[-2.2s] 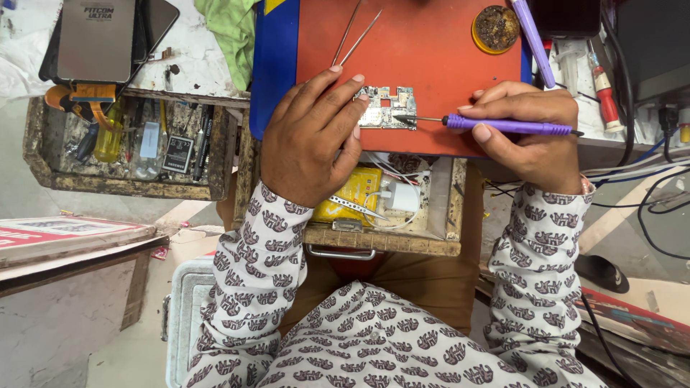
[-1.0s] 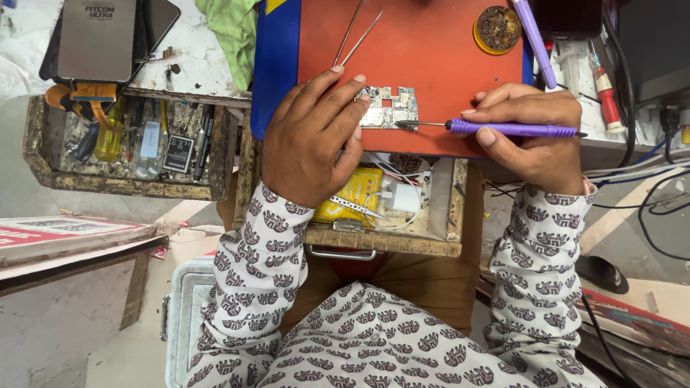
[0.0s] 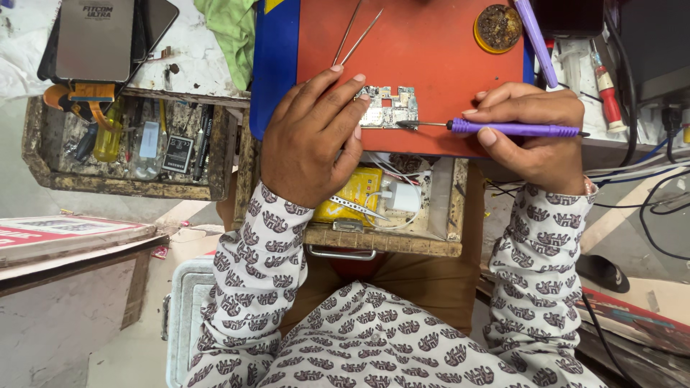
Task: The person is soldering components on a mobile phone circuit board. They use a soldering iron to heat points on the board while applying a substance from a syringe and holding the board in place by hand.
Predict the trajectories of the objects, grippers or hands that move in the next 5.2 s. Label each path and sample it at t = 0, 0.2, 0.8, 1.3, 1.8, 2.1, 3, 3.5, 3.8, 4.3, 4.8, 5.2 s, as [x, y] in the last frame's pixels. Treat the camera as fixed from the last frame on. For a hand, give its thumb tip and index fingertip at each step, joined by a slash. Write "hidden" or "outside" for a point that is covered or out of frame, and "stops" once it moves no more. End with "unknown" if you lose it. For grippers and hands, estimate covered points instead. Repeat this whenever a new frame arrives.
right hand: [478, 127]/[474, 115] [477, 128]/[474, 118] [476, 129]/[474, 117] [479, 127]/[475, 117] [480, 126]/[478, 116] [482, 127]/[478, 117] [488, 125]/[483, 116] [488, 122]/[483, 111] [489, 121]/[485, 110] stops

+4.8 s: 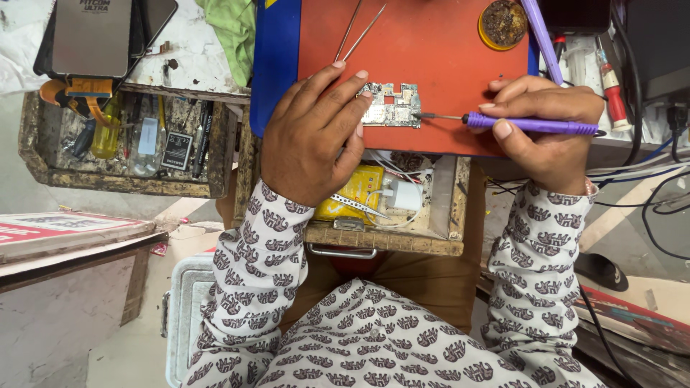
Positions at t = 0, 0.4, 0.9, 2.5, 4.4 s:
purple soldering iron: [510, 124] [512, 123] [515, 123] [518, 124] [525, 119]
right hand: [496, 120]/[491, 107] [499, 120]/[494, 106] [500, 119]/[495, 104] [504, 119]/[499, 107] [510, 115]/[504, 107]

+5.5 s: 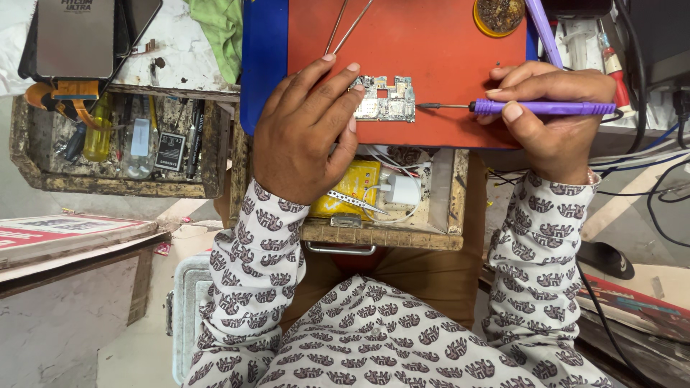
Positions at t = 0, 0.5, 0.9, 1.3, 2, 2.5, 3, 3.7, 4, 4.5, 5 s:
purple soldering iron: [520, 108] [518, 109] [526, 101] [546, 102] [471, 163] [482, 151] [476, 164] [473, 167] stops
left hand: [343, 121]/[356, 90] [344, 122]/[355, 90] [348, 117]/[355, 78] [354, 122]/[352, 78] [358, 132]/[356, 65] [377, 131]/[396, 38] [377, 130]/[400, 41] stops
right hand: [505, 103]/[501, 96] [503, 105]/[499, 97] [521, 99]/[509, 82] [537, 107]/[533, 84] [468, 157]/[477, 133] [470, 145]/[482, 127] [460, 146]/[465, 133] [457, 150]/[460, 135] stops

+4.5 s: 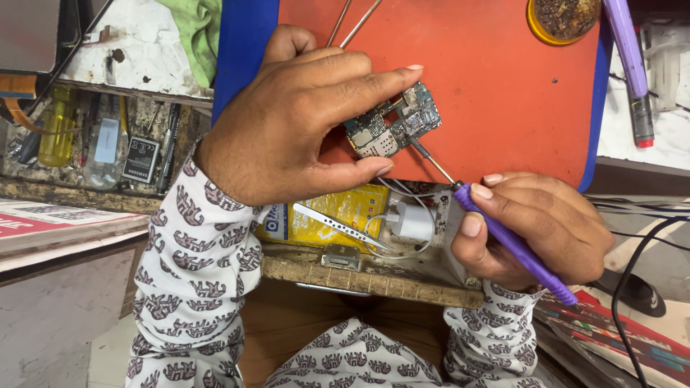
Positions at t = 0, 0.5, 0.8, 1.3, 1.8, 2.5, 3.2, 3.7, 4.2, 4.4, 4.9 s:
purple soldering iron: [493, 224] [492, 223] [493, 225] [510, 228] [535, 218] [518, 232] [524, 227] [527, 226] [525, 225] stops
left hand: [385, 171]/[416, 70] [382, 170]/[416, 71] [382, 169]/[416, 71] [385, 197]/[413, 72] [384, 187]/[422, 46] [389, 203]/[413, 40] [390, 195]/[413, 51] [392, 197]/[421, 48] [389, 198]/[419, 49] [388, 198]/[420, 49] [393, 202]/[416, 50]
right hand: [474, 198]/[481, 183] [473, 198]/[480, 184] [473, 198]/[480, 185] [497, 205]/[512, 187] [510, 205]/[540, 177] [491, 207]/[508, 188] [496, 203]/[511, 182] [496, 203]/[511, 182] [497, 198]/[512, 178] [498, 199]/[513, 178] [492, 190]/[505, 181]

